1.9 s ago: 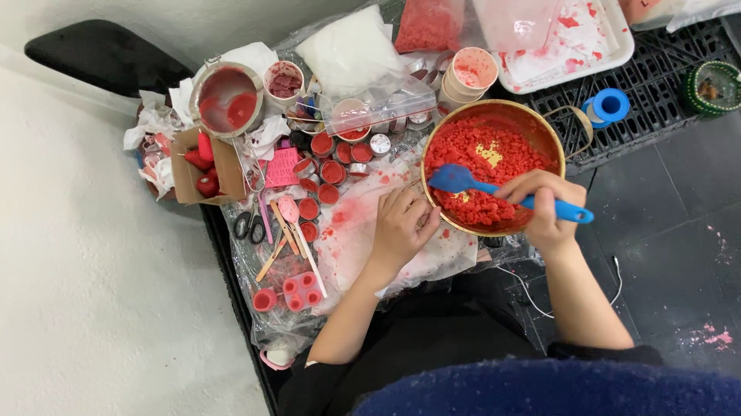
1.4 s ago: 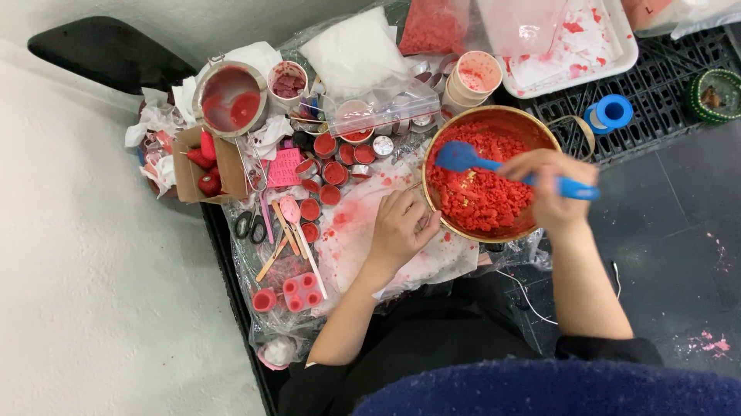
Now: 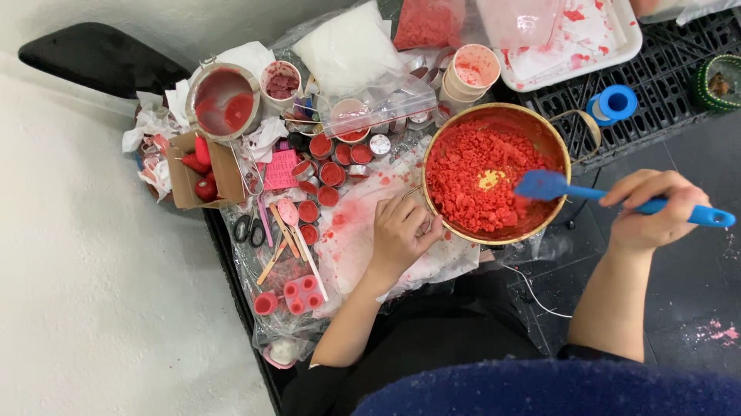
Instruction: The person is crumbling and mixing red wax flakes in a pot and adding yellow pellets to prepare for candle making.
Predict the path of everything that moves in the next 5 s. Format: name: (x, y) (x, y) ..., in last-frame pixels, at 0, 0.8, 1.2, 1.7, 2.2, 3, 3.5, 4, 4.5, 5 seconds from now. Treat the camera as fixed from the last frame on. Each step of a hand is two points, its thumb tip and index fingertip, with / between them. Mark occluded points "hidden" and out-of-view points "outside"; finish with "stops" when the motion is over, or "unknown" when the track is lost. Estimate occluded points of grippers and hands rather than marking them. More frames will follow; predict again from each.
blue silicone spatula: (616, 200) (575, 195) (560, 190) (558, 197) (551, 195) (567, 199) stops
small red wax piece: hidden (386, 245) (386, 245) (437, 177) hidden hidden hidden hidden hidden hidden
left hand: (440, 219)/(421, 227) (370, 214)/(367, 200) (383, 252)/(379, 244) (435, 189)/(428, 180) (438, 216)/(431, 188) (460, 181)/(457, 178) (465, 174)/(470, 162) (458, 186)/(468, 168) (446, 182)/(442, 176) (459, 176)/(464, 162)
right hand: (683, 195)/(627, 210) (634, 187)/(590, 197) (614, 181)/(575, 190) (609, 187)/(569, 199) (585, 191)/(559, 197) (615, 194)/(575, 202) stops

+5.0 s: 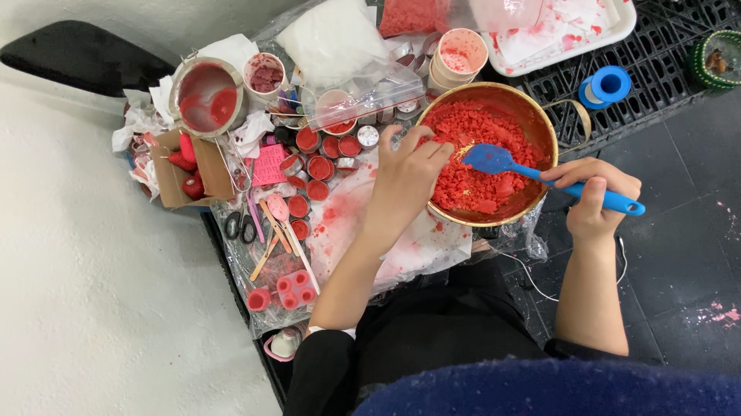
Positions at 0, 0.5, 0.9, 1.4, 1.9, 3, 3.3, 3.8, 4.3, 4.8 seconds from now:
blue silicone spatula: (552, 180) (553, 181) (553, 182) (552, 181) (552, 182) (588, 180) (578, 182) (555, 124) (537, 157) (549, 181)
left hand: (443, 161)/(447, 146) (448, 166)/(466, 146) (461, 167)/(454, 163) (440, 179)/(436, 167) (457, 164)/(464, 145) (432, 162)/(427, 156) (441, 175)/(442, 149) (427, 218)/(411, 194) (415, 192)/(403, 178) (419, 202)/(411, 190)
right hand: (600, 174)/(561, 185) (597, 174)/(561, 181) (596, 173)/(562, 181) (597, 177)/(562, 183) (597, 174)/(560, 183) (660, 175)/(602, 187) (630, 180)/(582, 188) (605, 113)/(565, 128) (573, 135)/(549, 161) (570, 177)/(549, 187)

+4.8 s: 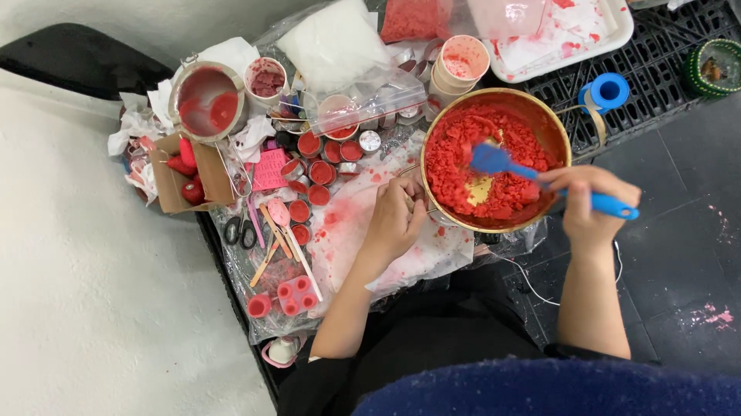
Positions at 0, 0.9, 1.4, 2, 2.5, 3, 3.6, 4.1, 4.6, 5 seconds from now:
blue silicone spatula: (551, 183) (530, 200) (542, 171) (567, 175) (551, 188) (588, 169) (543, 192) (585, 171) (546, 187) (577, 165)
gold pot of red wax flakes: (497, 159) (486, 160) (479, 161) (481, 159) (476, 156) (490, 169) (486, 168) stops
left hand: (422, 204)/(413, 193) (427, 216)/(405, 188) (420, 206)/(403, 183) (424, 209)/(395, 176) (422, 214)/(393, 184) (430, 223)/(405, 191) stops
right hand: (572, 179)/(551, 188) (589, 199)/(542, 194) (567, 160)/(544, 173) (611, 171)/(569, 178) (578, 178)/(550, 185) (636, 173)/(580, 167) (592, 171)/(560, 191) (628, 153)/(585, 178) (591, 166)/(557, 186) (618, 137)/(580, 168)

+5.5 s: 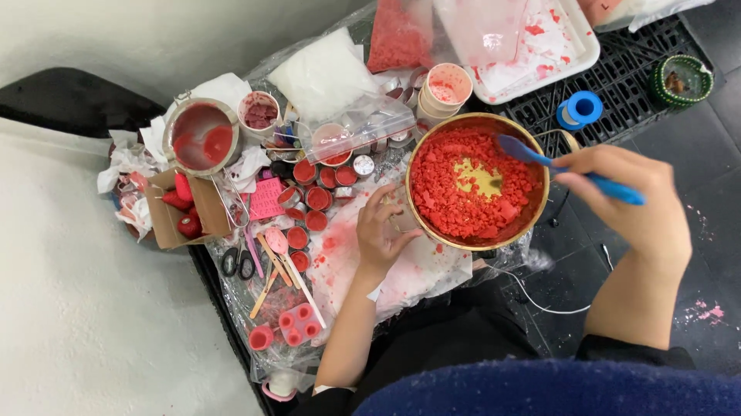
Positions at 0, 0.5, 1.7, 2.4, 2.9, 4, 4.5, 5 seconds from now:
blue silicone spatula: (567, 170) (581, 182) (524, 184) (562, 171) (537, 191) (528, 194) (603, 189) (515, 187)
right hand: (561, 177)/(569, 170) (595, 169)/(583, 183) (526, 179)/(521, 177) (589, 153)/(568, 175) (571, 168)/(556, 186) (575, 176)/(542, 189) (677, 168)/(619, 192) (547, 175)/(533, 189)

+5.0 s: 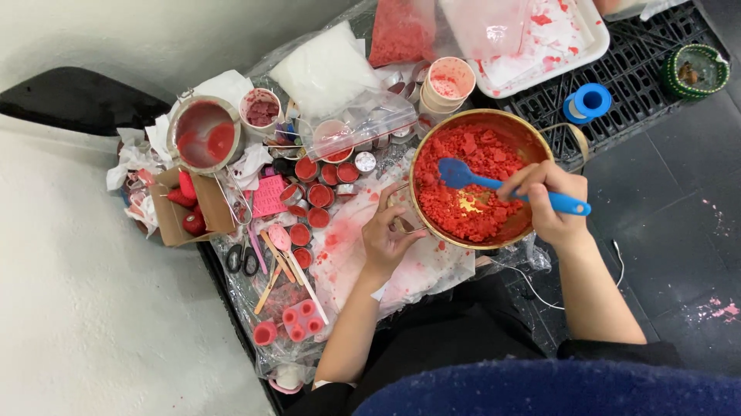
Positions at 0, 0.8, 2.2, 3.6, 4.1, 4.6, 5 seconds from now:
blue silicone spatula: (513, 188) (521, 188) (520, 182) (507, 198) (536, 168) (488, 184) (506, 207)
left hand: (429, 234)/(401, 208) (426, 236)/(402, 208) (425, 235)/(402, 218) (415, 227)/(397, 211) stops
right hand: (545, 176)/(532, 190) (553, 171)/(534, 187) (534, 162)/(521, 184) (510, 215)/(516, 208) (555, 146)/(538, 169) (481, 181)/(484, 182) (498, 195)/(497, 206)

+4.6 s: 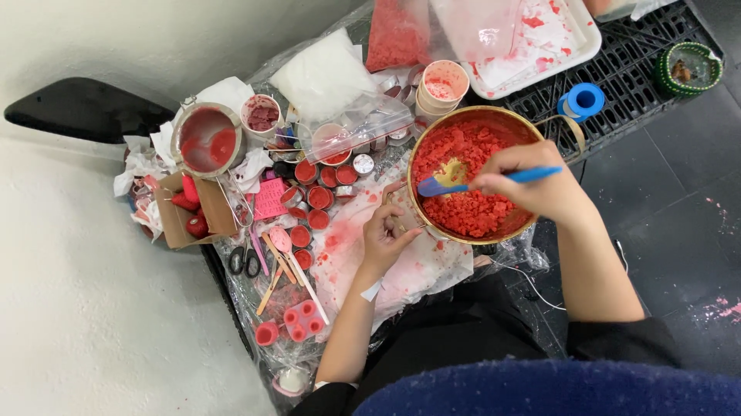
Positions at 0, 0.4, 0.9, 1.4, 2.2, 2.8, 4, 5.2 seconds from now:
blue silicone spatula: (486, 183) (505, 206) (515, 144) (495, 151) (510, 196) (492, 159) (495, 178) (531, 198)
right hand: (479, 180)/(483, 181) (496, 193)/(496, 205) (524, 112)/(515, 137) (485, 150)/(487, 151) (501, 201)/(503, 201) (489, 143)/(494, 147) (488, 169)/(507, 176) (529, 191)/(537, 203)

